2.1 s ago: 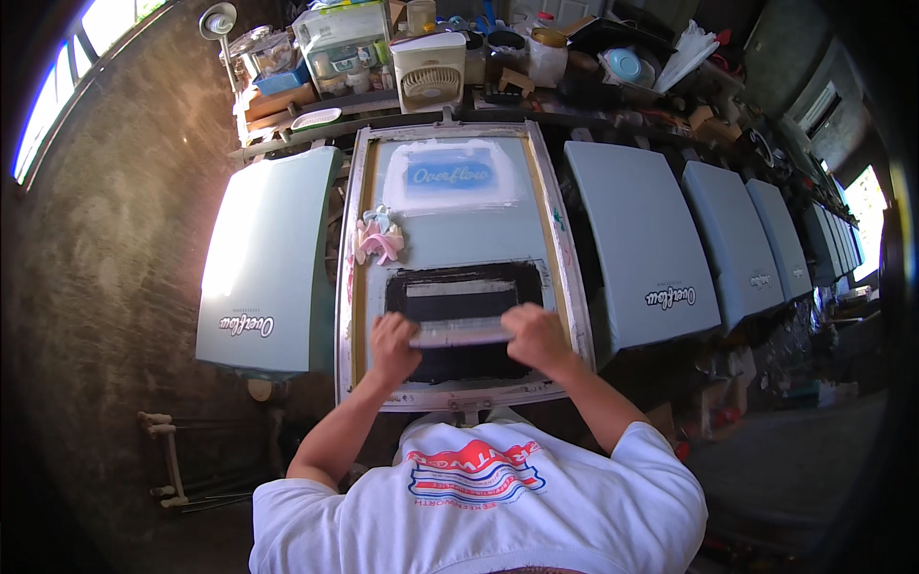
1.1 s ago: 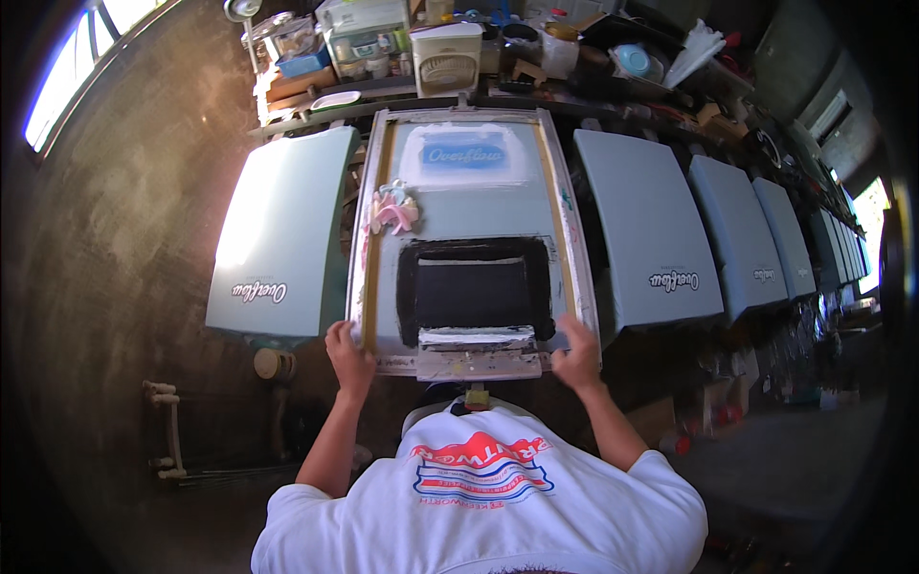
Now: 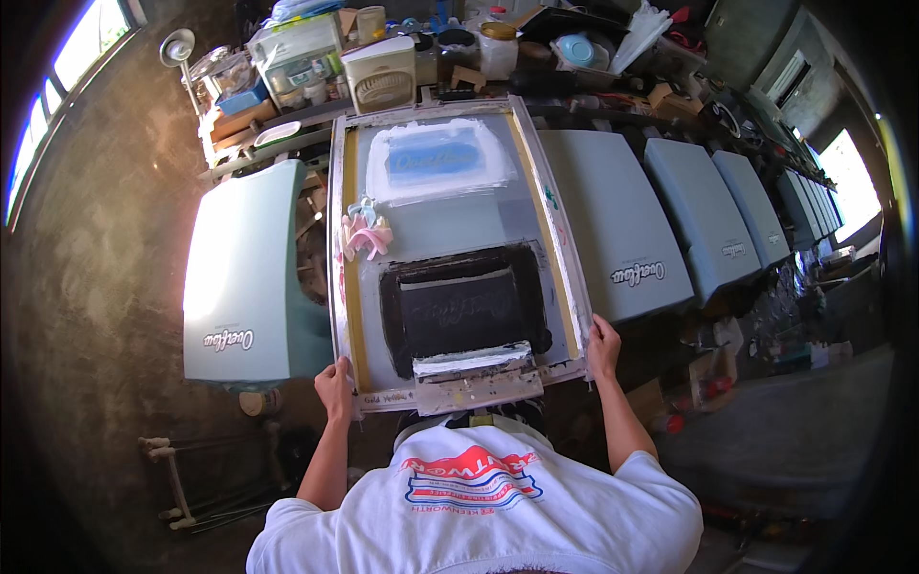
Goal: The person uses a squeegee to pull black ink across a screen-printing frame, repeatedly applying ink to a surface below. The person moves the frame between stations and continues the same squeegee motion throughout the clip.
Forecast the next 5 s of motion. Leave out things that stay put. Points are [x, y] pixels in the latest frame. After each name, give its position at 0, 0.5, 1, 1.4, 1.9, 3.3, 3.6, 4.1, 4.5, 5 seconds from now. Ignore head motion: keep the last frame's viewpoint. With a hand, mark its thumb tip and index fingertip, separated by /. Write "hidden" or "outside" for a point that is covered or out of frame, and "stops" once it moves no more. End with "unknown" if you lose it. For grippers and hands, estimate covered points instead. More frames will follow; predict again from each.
screen-printing frame: [452, 247] [651, 226] [700, 231] [700, 222] [692, 219] [687, 209] stops
squeegee: [477, 383] [678, 329] [724, 313] [726, 301] [722, 300] [707, 210] [716, 259] [711, 242] [720, 236] [731, 274]
left hand: [343, 358]/[348, 370] [603, 317]/[594, 331] [681, 303]/[671, 318] [685, 291]/[678, 308] [675, 290]/[672, 306] [695, 223]/[699, 215] [705, 264]/[708, 255] [702, 249]/[706, 241] [710, 247]/[714, 238] [721, 280]/[725, 270]
right hand: [595, 327]/[596, 316] [728, 287]/[727, 280] [757, 278]/[754, 272] [757, 269]/[753, 263] [750, 264]/[750, 257] [725, 215]/[724, 214] [734, 252]/[733, 250] [729, 240]/[726, 238] [737, 236]/[737, 233] [747, 267]/[744, 261]

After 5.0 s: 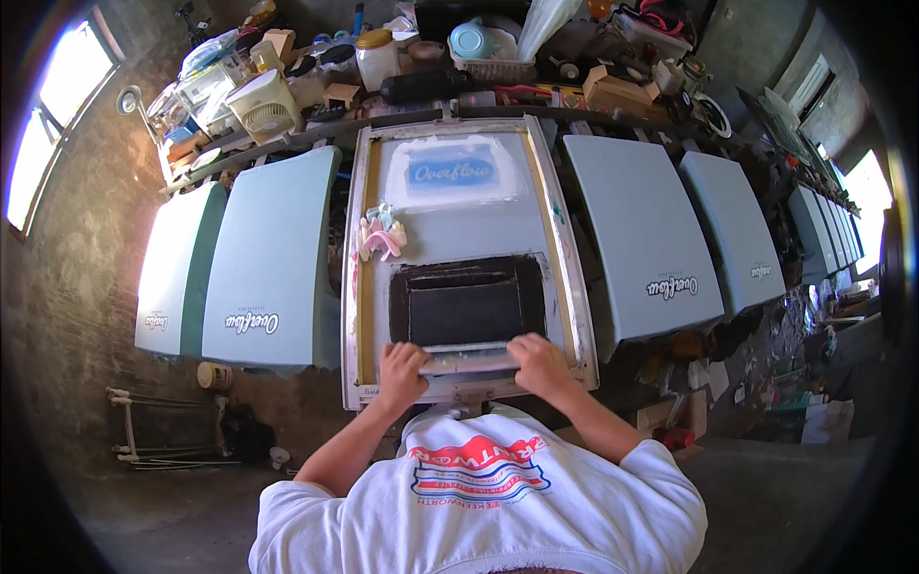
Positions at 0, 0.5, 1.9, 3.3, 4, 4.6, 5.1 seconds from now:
screen-printing frame: [461, 253] [460, 257] [675, 242] stops
squeegee: [468, 366] [473, 391] [733, 338] [764, 315] [748, 248] [746, 246] [746, 240]
left hand: [419, 371]/[426, 358] [343, 360]/[340, 360] [677, 319]/[666, 333] [741, 314]/[739, 299] [737, 252]/[740, 245] stops
right hand: [522, 361]/[514, 350] [577, 358]/[584, 337] [771, 308]/[769, 300] [782, 312]/[781, 299] [761, 251]/[759, 249] stops

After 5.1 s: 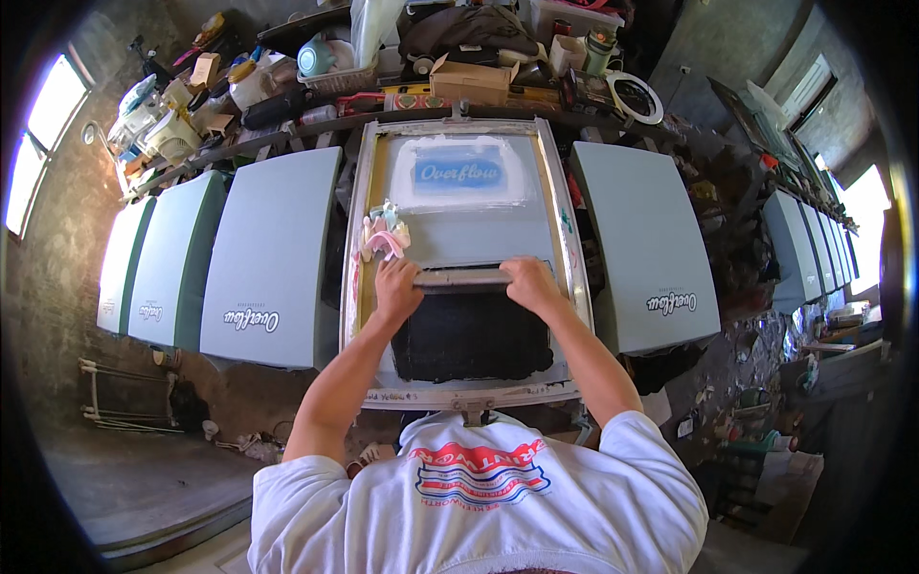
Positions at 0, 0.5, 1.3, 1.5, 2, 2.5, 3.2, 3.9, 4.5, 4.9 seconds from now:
screen-printing frame: [464, 254] [464, 254] [464, 254] [464, 254] [465, 272] [496, 257] [648, 225] [679, 205] [703, 252] [714, 270]
squeegee: [461, 277] [463, 369] [478, 403] [479, 413] [483, 430] [519, 430] [669, 337] [715, 306] [750, 348] [755, 359]
left hand: [413, 293]/[415, 282] [413, 375]/[415, 362] [417, 420]/[431, 399] [371, 399]/[363, 380] [356, 394]/[357, 401] [384, 387]/[387, 397] [593, 259]/[590, 271] [655, 245]/[652, 260] [709, 335]/[705, 341] [718, 350]/[716, 358]
right hand: [513, 287]/[511, 284] [522, 366]/[515, 357] [528, 408]/[522, 391] [547, 418]/[545, 396] [604, 389]/[605, 379] [637, 391]/[639, 381] [734, 352]/[735, 343] [762, 308]/[761, 305] [778, 321]/[776, 318] [782, 329]/[780, 326]

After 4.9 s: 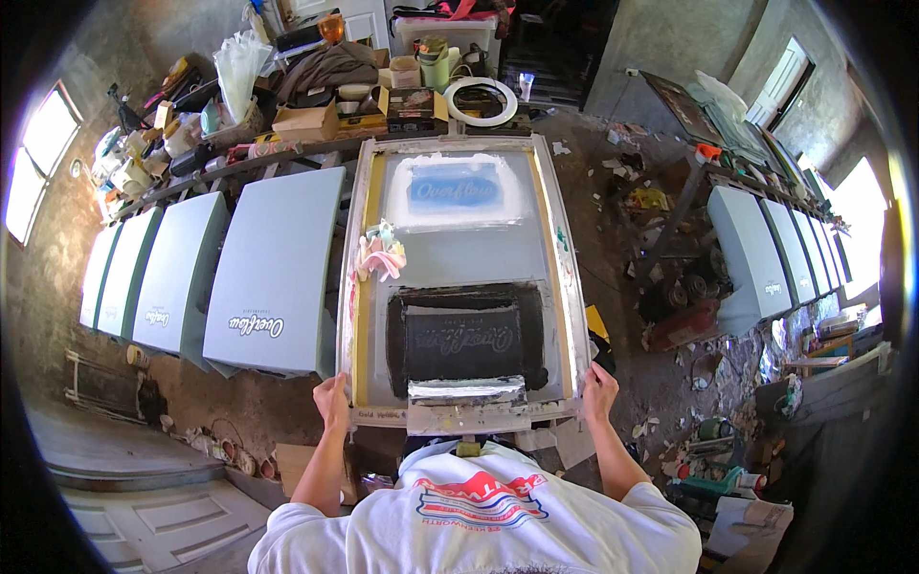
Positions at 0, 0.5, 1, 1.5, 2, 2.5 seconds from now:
screen-printing frame: [461, 274] [461, 272] [463, 264] [457, 249] stops
squeegee: [468, 410] [470, 395] [471, 385] [472, 372] [450, 272] [453, 343]
left hand: [342, 373]/[349, 384] [347, 363]/[350, 376] [353, 351]/[352, 369] [396, 366]/[393, 344] [408, 283]/[414, 269] [411, 346]/[413, 332]
right hand: [589, 370]/[594, 363] [588, 356]/[591, 350] [586, 347]/[589, 342] [526, 385]/[517, 362] [498, 280]/[495, 274] [498, 336]/[496, 331]

